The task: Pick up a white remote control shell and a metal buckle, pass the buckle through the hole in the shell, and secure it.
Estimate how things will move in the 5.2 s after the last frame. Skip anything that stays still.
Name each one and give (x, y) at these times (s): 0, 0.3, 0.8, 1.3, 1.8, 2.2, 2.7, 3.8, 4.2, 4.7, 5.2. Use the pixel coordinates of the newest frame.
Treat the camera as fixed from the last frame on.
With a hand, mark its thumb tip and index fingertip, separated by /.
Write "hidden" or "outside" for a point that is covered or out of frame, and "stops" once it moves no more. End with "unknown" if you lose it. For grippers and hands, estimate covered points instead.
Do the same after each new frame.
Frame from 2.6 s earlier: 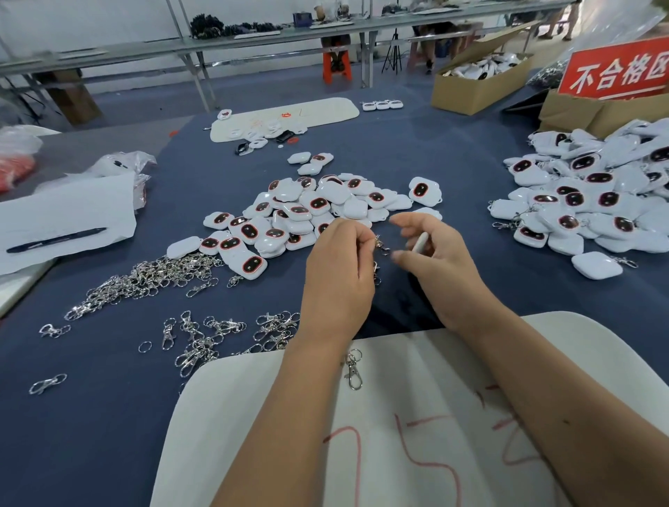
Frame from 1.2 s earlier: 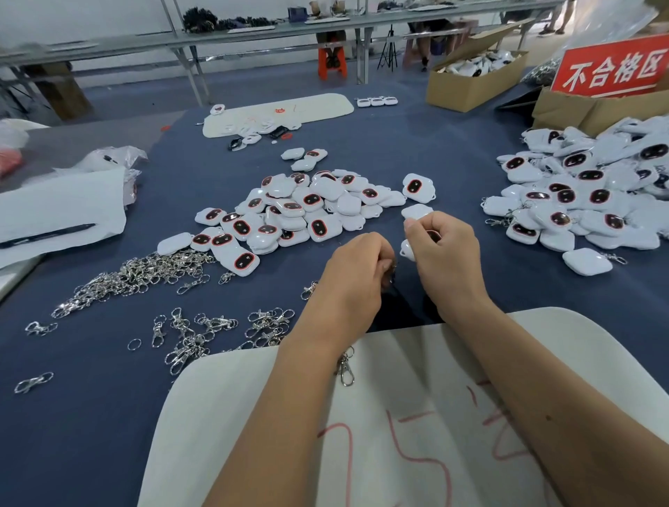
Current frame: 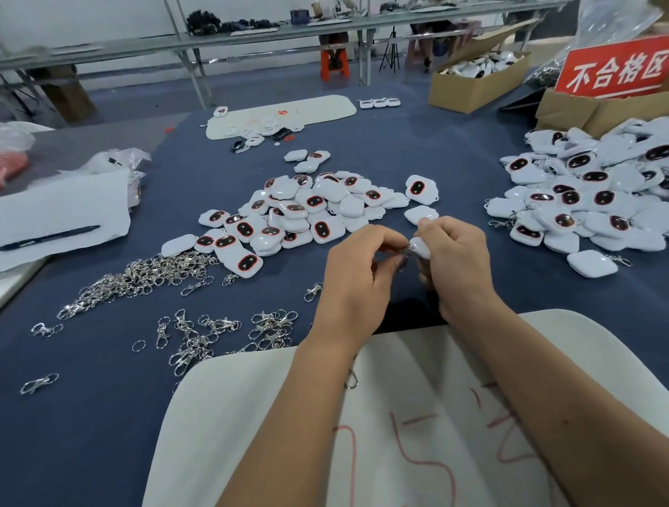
white remote control shell: (420, 247) (416, 248) (403, 235) (406, 224) (404, 228) (405, 227) (402, 230) (399, 233) (409, 230) (518, 205) (492, 215)
metal buckle with key ring: (403, 257) (402, 262) (373, 265) (374, 233) (371, 263) (373, 264) (372, 266) (373, 264) (374, 255) (497, 225) (474, 209)
white remote control shell: (421, 214) (421, 214) (421, 214) (421, 214) (421, 214) (421, 214) (421, 214) (421, 214) (421, 214) (431, 214) (401, 240)
left hand: (394, 255)/(405, 247) (394, 255)/(402, 248) (367, 251)/(378, 249) (379, 237)/(380, 224) (370, 243)/(371, 235) (372, 245)/(373, 237) (370, 242)/(370, 240) (366, 248)/(376, 245) (363, 243)/(364, 237) (419, 237)/(423, 212) (341, 246)/(365, 232)
right hand: (421, 220)/(429, 251) (413, 220)/(419, 253) (390, 237)/(389, 236) (404, 215)/(391, 221) (397, 221)/(390, 224) (399, 220)/(391, 223) (398, 221)/(390, 224) (389, 227)/(386, 231) (405, 223)/(409, 223) (479, 218)/(543, 205) (422, 244)/(405, 222)

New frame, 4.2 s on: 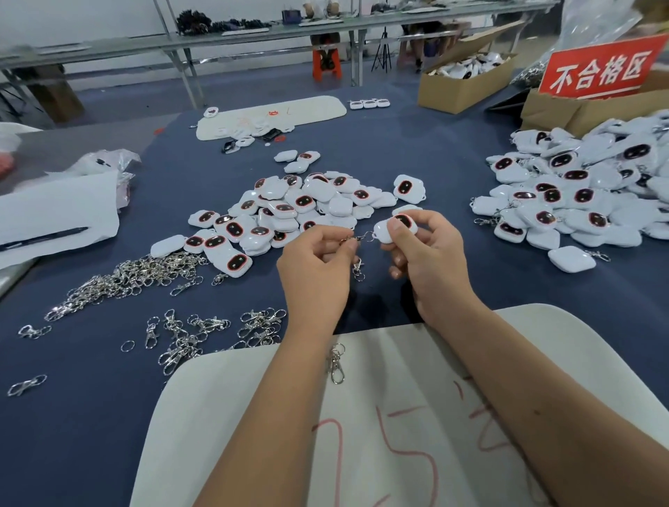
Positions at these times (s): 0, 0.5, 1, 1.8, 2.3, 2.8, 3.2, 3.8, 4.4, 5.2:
white remote control shell: (395, 228) (499, 203) (475, 213) stops
metal buckle with key ring: (361, 253) (480, 223) (458, 206) stops
white remote control shell: (408, 209) (417, 213) (388, 238) (383, 258) (395, 250) stops
metal buckle with key ring: hidden hidden (357, 267) (351, 254) (356, 247) (361, 254) (365, 250) (367, 251) (364, 251) (362, 245)
left hand: (350, 242)/(351, 235) (406, 235)/(409, 211) (329, 245)/(353, 231) (342, 252)/(347, 252) (343, 248)/(346, 239) (351, 247)/(353, 247) (352, 248)/(361, 251) (351, 247)/(363, 251) (354, 244)/(360, 251) (352, 247)/(357, 253)
right hand: (391, 221)/(395, 222) (463, 216)/(524, 203) (409, 241)/(392, 220) (350, 273)/(350, 253) (370, 242)/(366, 252) (370, 246)/(365, 254) (372, 243)/(366, 253) (371, 243)/(365, 251) (370, 242)/(364, 255) (371, 243)/(361, 247)

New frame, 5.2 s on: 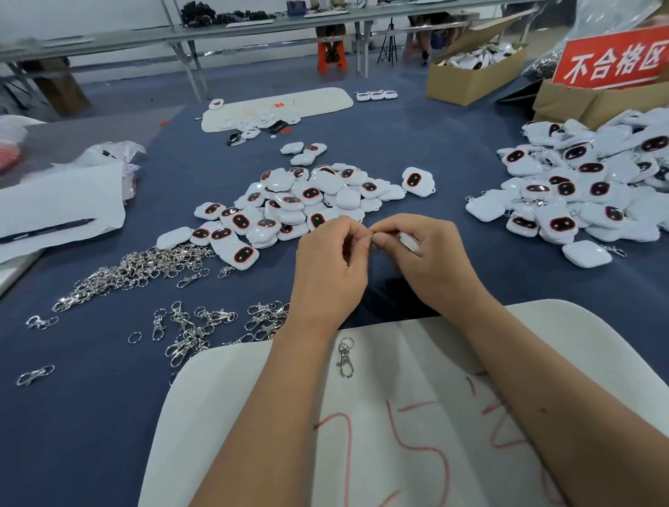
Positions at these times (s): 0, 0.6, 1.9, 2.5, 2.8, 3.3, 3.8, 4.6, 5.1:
white remote control shell: (410, 241) (410, 244) (409, 243) (426, 220) (423, 235) (412, 229) (410, 230) (409, 226) (400, 222)
metal buckle with key ring: (371, 238) (375, 239) (372, 237) (380, 240) (393, 254) (399, 254) (395, 255) (392, 245) (381, 239)
left hand: (362, 239)/(366, 245) (363, 242)/(369, 247) (359, 239)/(367, 245) (366, 237)/(375, 245) (380, 247)/(389, 253) (387, 255)/(393, 259) (385, 253)/(388, 258) (383, 242)/(389, 231) (369, 232)/(370, 227)
right hand: (381, 236)/(370, 240) (384, 239)/(375, 242) (383, 233)/(378, 239) (405, 224)/(405, 197) (434, 205)/(408, 213) (411, 218)/(396, 205) (410, 221)/(393, 209) (405, 208)/(394, 210) (392, 223)/(386, 212)

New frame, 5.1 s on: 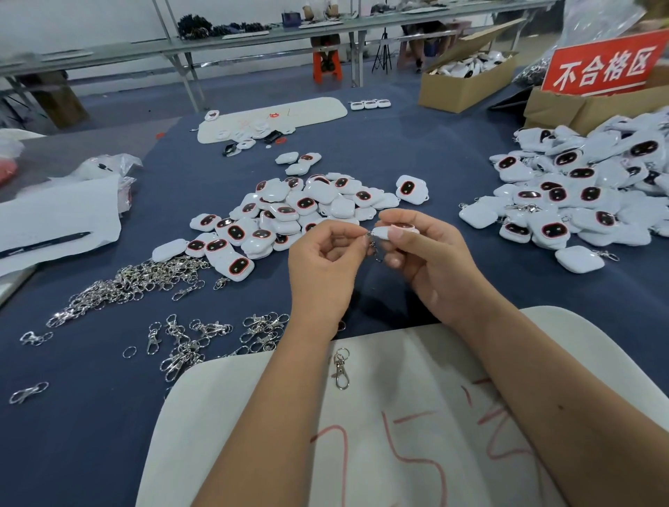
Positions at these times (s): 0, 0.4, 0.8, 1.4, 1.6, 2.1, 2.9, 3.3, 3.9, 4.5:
metal buckle with key ring: (374, 249) (378, 265) (379, 252) (373, 247) (371, 249) (375, 257) (375, 261) (375, 263) (379, 257) (378, 263)
left hand: (362, 242)/(364, 237) (366, 256)/(373, 250) (373, 242)/(370, 236) (373, 244)/(371, 249) (369, 248)/(369, 253) (366, 246)/(371, 252) (369, 245)/(372, 253) (369, 242)/(369, 257) (369, 241)/(374, 251) (378, 244)/(376, 255)
right hand: (385, 233)/(379, 222) (385, 224)/(381, 228) (386, 222)/(390, 232) (389, 227)/(381, 228) (389, 229)/(381, 235) (389, 229)/(383, 234) (385, 233)/(383, 228) (391, 233)/(391, 230) (391, 232)/(380, 237) (388, 230)/(392, 232)

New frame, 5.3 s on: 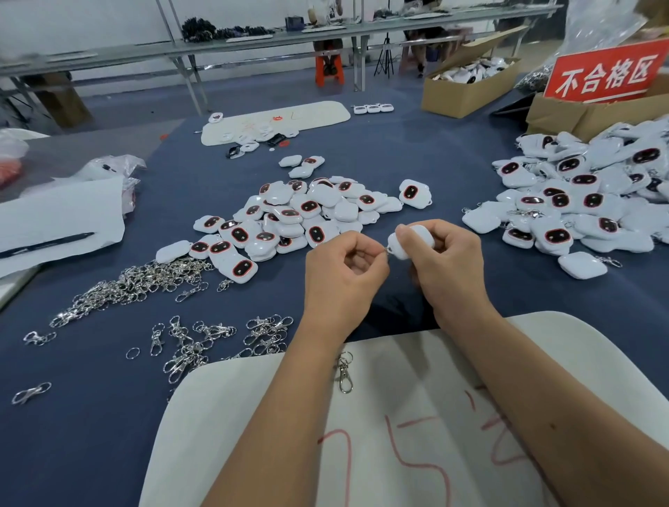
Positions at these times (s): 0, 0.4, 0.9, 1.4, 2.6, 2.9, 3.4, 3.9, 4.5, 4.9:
white remote control shell: (410, 240) (411, 240) (530, 203) hidden hidden hidden hidden hidden hidden hidden
white remote control shell: (415, 193) (415, 193) (415, 193) (425, 197) (381, 257) (367, 294) (382, 282) (389, 281) (419, 250) (418, 252)
metal buckle with key ring: (344, 372) (344, 372) (344, 372) (344, 372) (344, 372) (344, 372) (356, 301) (356, 291) (379, 245) (376, 253)
left hand: (382, 258)/(385, 259) (383, 255)/(386, 257) (445, 224)/(452, 218) (415, 219)/(427, 183) (353, 225)/(354, 251) (303, 224)/(316, 254) (336, 238)/(342, 259) (343, 258)/(357, 256) (391, 271)/(376, 249) (388, 274)/(388, 246)
right hand: (401, 228)/(401, 241) (402, 220)/(409, 229) (508, 211)/(555, 199) (460, 232)/(473, 210) (369, 270)/(366, 248) (332, 331)/(340, 305) (347, 291)/(376, 296) (358, 291)/(371, 291) (385, 256)/(380, 237) (385, 264)/(384, 258)

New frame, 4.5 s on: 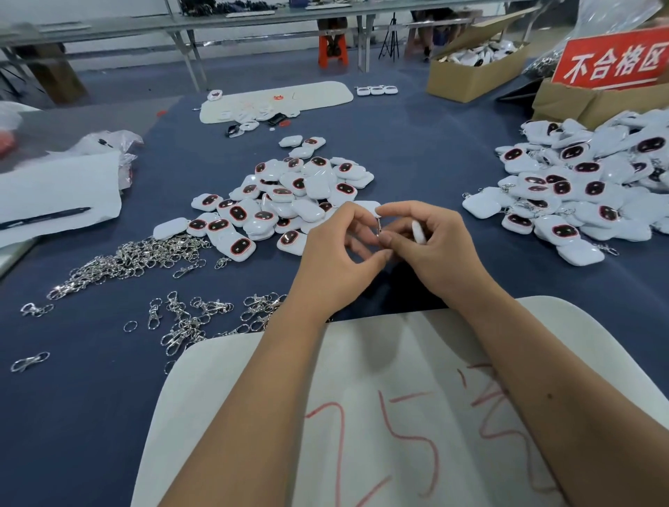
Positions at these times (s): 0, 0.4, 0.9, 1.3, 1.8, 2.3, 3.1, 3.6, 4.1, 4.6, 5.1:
white remote control shell: (418, 232) (417, 234) (424, 228) (420, 229) (421, 228) (419, 231) (421, 228) (421, 229) (418, 231) (425, 225) (398, 218)
metal buckle with key ring: (378, 226) (375, 234) (384, 243) (380, 245) (381, 246) (378, 248) (380, 233) (378, 234) (376, 234) (382, 228) (388, 243)
left hand: (389, 252)/(375, 229) (386, 255)/(387, 227) (375, 243)/(377, 239) (373, 244)/(374, 245) (375, 240)/(377, 242) (365, 233)/(373, 241) (368, 229)/(375, 235) (366, 231)/(373, 236) (365, 230)/(372, 237) (367, 223)/(375, 232) (366, 233)/(374, 241)
right hand: (384, 237)/(379, 218) (384, 245)/(382, 239) (391, 235)/(394, 219) (387, 235)/(389, 218) (386, 235)/(385, 222) (380, 229)/(381, 234) (386, 227)/(382, 232) (387, 229)/(383, 233) (386, 231)/(385, 231) (386, 227)/(387, 229) (391, 225)/(401, 207)

